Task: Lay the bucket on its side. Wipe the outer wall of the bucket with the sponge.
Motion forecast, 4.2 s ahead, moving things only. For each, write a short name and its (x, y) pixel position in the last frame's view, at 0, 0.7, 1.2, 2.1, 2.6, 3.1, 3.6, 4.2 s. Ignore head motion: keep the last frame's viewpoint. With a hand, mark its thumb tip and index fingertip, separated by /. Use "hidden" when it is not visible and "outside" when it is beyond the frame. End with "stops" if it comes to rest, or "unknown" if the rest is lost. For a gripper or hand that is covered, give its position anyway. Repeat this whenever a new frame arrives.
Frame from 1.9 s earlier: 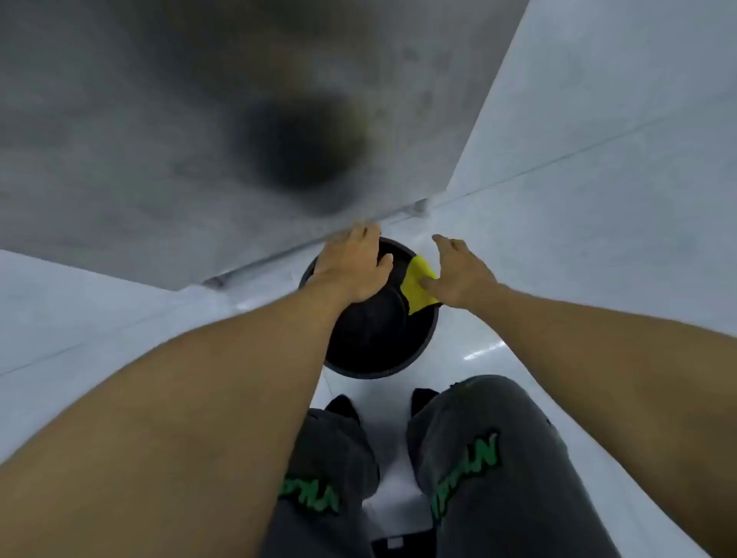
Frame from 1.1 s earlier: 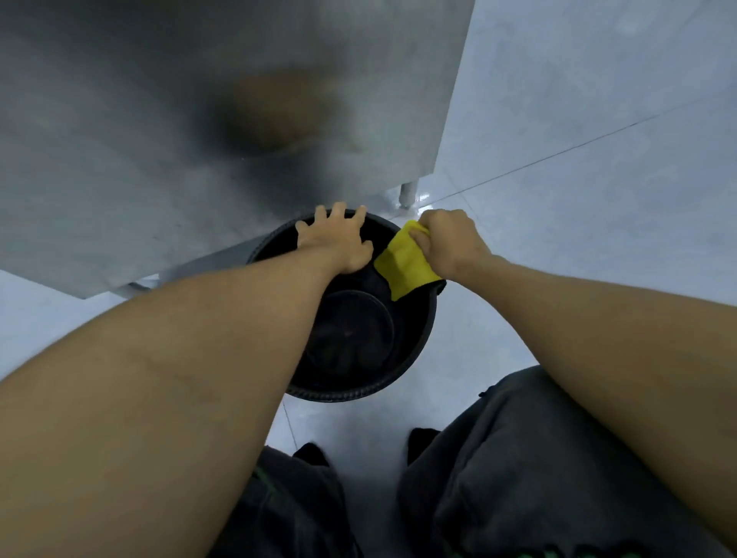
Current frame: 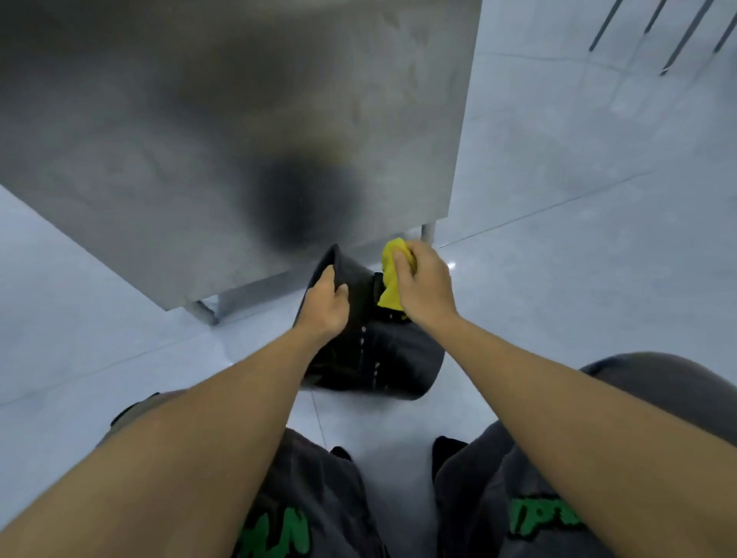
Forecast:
yellow sponge cloth: (395, 274) (367, 281) (402, 302) (400, 304) (371, 318) (366, 303) (399, 300) (366, 296)
left hand: (343, 283)/(341, 270) (341, 294)/(338, 278) (346, 290)/(337, 256) (337, 299)/(326, 255) (337, 293)/(327, 265) (342, 288)/(331, 253) (341, 284)/(334, 270) (337, 291)/(332, 257)
right hand: (399, 250)/(397, 264) (356, 302)/(351, 278) (391, 297)/(389, 288) (390, 303)/(394, 286) (359, 325)/(358, 308) (359, 304)/(357, 287) (395, 297)/(394, 291) (359, 298)/(354, 276)

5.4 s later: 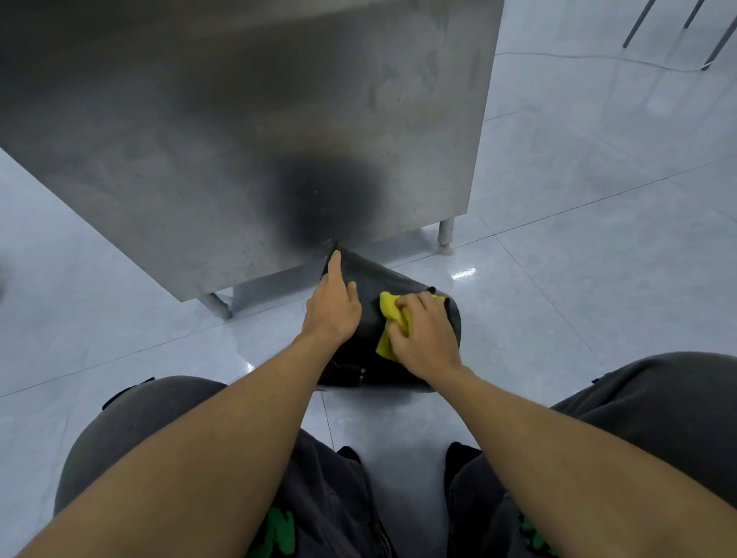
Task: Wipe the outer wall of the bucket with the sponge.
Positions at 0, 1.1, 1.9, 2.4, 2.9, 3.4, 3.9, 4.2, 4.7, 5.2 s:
black plastic bucket: (382, 323) (386, 323) (384, 323) (380, 326) (378, 323) (381, 321) (383, 315) (380, 314) (385, 308) (382, 315)
yellow sponge cloth: (401, 320) (420, 313) (425, 301) (406, 297) (387, 300) (407, 295) (433, 299) (386, 289) (424, 293) (418, 292)
left hand: (350, 281)/(334, 248) (354, 283)/(346, 271) (350, 294)/(324, 252) (355, 293)/(337, 270) (351, 302)/(323, 259) (360, 296)/(334, 257) (362, 298)/(339, 254) (355, 297)/(337, 263) (364, 302)/(338, 248) (357, 295)/(333, 268)
right hand: (393, 320)/(397, 309) (412, 308)/(424, 306) (409, 299)/(414, 291) (392, 298)/(399, 281) (380, 314)/(381, 284) (399, 299)/(405, 290) (426, 299)/(434, 301) (376, 305)/(382, 280) (412, 297)/(421, 292) (407, 299)/(416, 285)

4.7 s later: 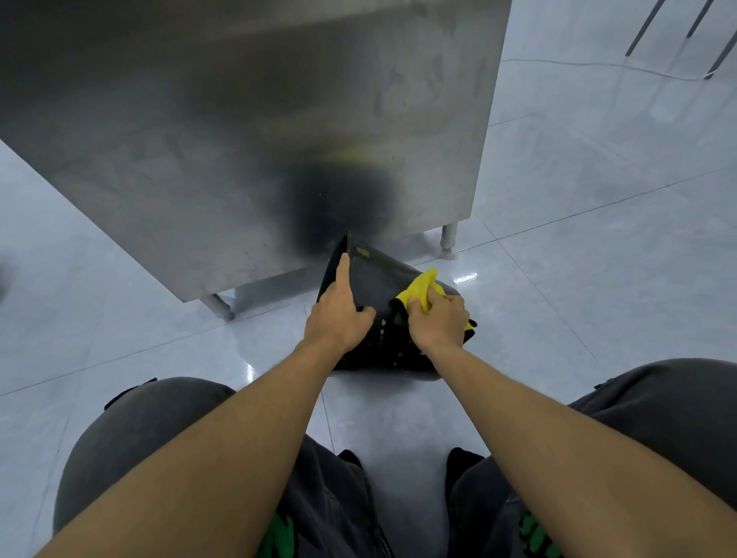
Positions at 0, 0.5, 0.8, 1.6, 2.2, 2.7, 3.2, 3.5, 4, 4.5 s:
black plastic bucket: (388, 312) (385, 319) (385, 317) (384, 316) (387, 312) (392, 341) (393, 338) (391, 338) (397, 329) (393, 324)
yellow sponge cloth: (427, 297) (422, 296) (397, 293) (374, 291) (388, 293) (429, 299) (439, 318) (417, 299) (450, 305) (443, 299)
left hand: (367, 306)/(342, 251) (361, 298)/(337, 271) (353, 298)/(329, 256) (352, 289)/(337, 250) (353, 296)/(340, 258) (356, 298)/(332, 267) (360, 293)/(348, 284) (365, 301)/(330, 265) (369, 303)/(346, 260) (375, 308)/(340, 258)
right hand: (415, 301)/(424, 296) (410, 303)/(419, 289) (390, 309)/(393, 288) (368, 312)/(361, 289) (382, 305)/(375, 285) (414, 293)/(422, 296) (433, 303)/(448, 307) (403, 308)/(409, 292) (435, 301)/(447, 307) (427, 300)/(444, 296)

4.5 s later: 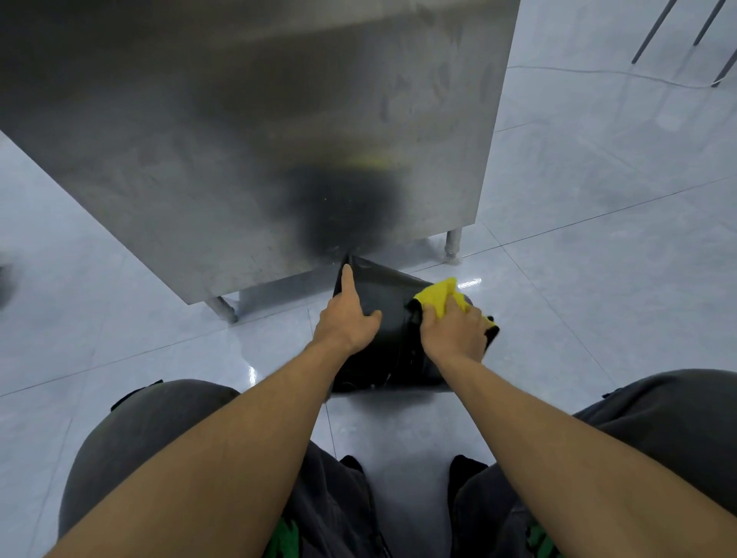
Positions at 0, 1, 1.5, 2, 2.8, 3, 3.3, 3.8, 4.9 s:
yellow sponge cloth: (447, 305) (417, 302) (445, 314) (448, 308) (426, 303) (388, 301) (438, 300) (396, 298) (399, 299)
left hand: (379, 313)/(345, 263) (372, 303)/(329, 263) (376, 313)/(341, 263) (374, 303)/(340, 271) (359, 302)/(332, 266) (365, 300)/(342, 266) (367, 301)/(348, 277) (358, 300)/(339, 279) (367, 302)/(334, 267)
right hand: (432, 305)/(448, 302) (406, 308)/(414, 312) (434, 314)/(445, 319) (433, 305)/(450, 300) (414, 311)/(424, 304) (377, 322)/(380, 306) (424, 301)/(432, 303) (387, 312)/(396, 292) (388, 314)/(392, 300)

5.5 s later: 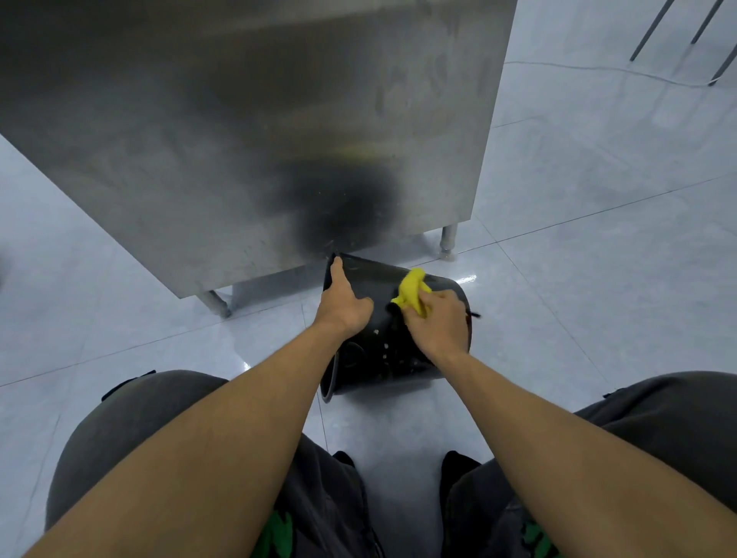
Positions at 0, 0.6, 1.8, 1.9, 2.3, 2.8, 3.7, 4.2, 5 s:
black plastic bucket: (393, 323) (395, 322) (396, 323) (394, 323) (390, 328) (390, 340) (395, 328) stops
yellow sponge cloth: (415, 296) (437, 299) (429, 294) (409, 290) (425, 295) (392, 294) (452, 308) (392, 312) (422, 292)
left hand: (366, 300)/(336, 256) (363, 288)/(339, 252) (363, 297)/(340, 255) (361, 297)/(335, 256) (366, 304)/(335, 267) (361, 296)/(332, 273) (363, 299)/(343, 258) (361, 295)/(340, 270) (365, 296)/(342, 274)
right hand: (404, 303)/(409, 301) (424, 302)/(433, 301) (413, 290)/(423, 299) (394, 297)/(402, 291) (407, 299)/(425, 285) (388, 306)/(386, 291) (435, 304)/(448, 305) (379, 310)/(392, 294) (411, 298)/(419, 287)

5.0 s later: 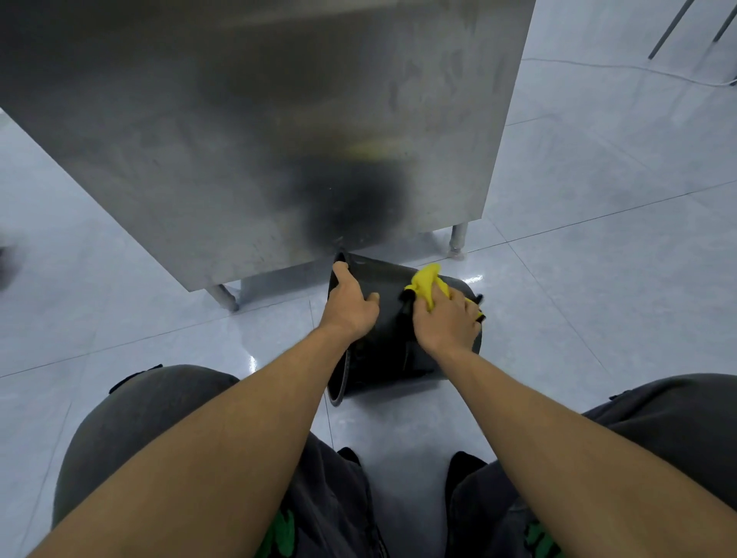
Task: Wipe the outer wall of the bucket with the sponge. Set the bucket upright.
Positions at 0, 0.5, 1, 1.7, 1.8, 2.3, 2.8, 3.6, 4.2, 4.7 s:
black plastic bucket: (401, 324) (396, 334) (404, 321) (402, 322) (401, 324) (400, 323) (399, 319) (336, 313) (351, 324) (350, 321)
yellow sponge cloth: (432, 291) (402, 320) (454, 295) (452, 302) (450, 303) (459, 307) (399, 286) (429, 296) (417, 297) (421, 296)
left hand: (374, 293)/(352, 270) (361, 293)/(319, 275) (381, 300)/(362, 272) (374, 303)/(341, 255) (377, 298)/(340, 252) (369, 293)/(346, 265) (367, 288)/(343, 258) (391, 314)/(385, 301) (425, 378)/(414, 352) (423, 395)/(405, 357)
right hand: (421, 296)/(429, 286) (393, 340)/(403, 332) (439, 290)/(452, 285) (439, 303)/(453, 297) (441, 303)/(448, 305) (447, 306)/(457, 302) (393, 298)/(397, 290) (437, 273)/(434, 282) (413, 315)/(408, 296) (419, 318)/(434, 272)

